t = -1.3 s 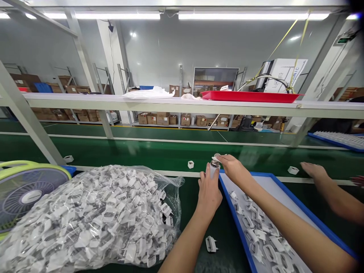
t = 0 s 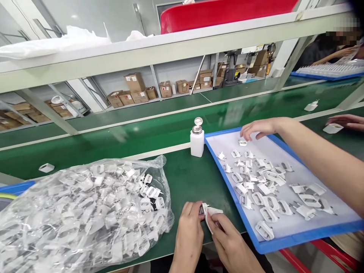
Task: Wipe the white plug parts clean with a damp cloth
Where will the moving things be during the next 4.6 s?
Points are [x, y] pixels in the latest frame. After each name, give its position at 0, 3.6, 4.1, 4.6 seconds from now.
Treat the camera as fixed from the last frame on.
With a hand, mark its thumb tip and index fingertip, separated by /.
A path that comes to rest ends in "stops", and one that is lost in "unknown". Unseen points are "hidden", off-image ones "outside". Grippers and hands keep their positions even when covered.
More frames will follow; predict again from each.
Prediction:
folded white cloth: [211, 216] [218, 231] [223, 235] [228, 238]
white two-pin plug shell: [203, 210] [209, 220] [205, 221] [214, 224]
left hand: [194, 215]/[205, 203] [205, 234]/[203, 217] [194, 232]/[198, 213] [215, 229]/[216, 217]
right hand: [214, 228]/[200, 213] [225, 247]/[217, 228] unknown

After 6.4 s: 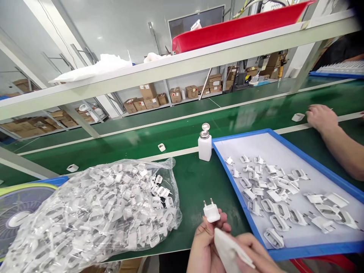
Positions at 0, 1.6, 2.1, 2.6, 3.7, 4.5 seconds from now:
folded white cloth: hidden hidden hidden [268, 182] [206, 130] [241, 174]
white two-pin plug shell: [212, 212] [294, 190] hidden hidden hidden hidden
left hand: [210, 215]/[218, 215] [310, 206]/[305, 192] [232, 209]/[247, 213] [163, 194]/[167, 190] [221, 199]/[222, 188] [226, 205]/[224, 198]

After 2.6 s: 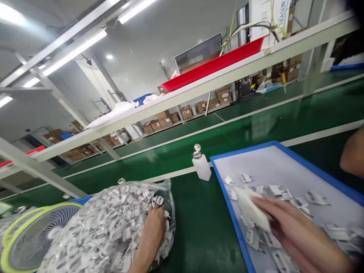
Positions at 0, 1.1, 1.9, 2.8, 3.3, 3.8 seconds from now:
folded white cloth: [252, 208] [198, 150] [224, 197] [222, 238] [221, 234] [223, 239]
white two-pin plug shell: hidden [218, 220] [217, 228] [214, 233] stops
left hand: [161, 215]/[167, 212] [217, 225]/[218, 212] [219, 232]/[219, 224] [206, 233]/[220, 228] stops
right hand: [252, 191]/[250, 195] [200, 159]/[200, 156] [226, 192]/[219, 198] [222, 255]/[218, 231] [222, 247]/[215, 224] [222, 253]/[215, 228]

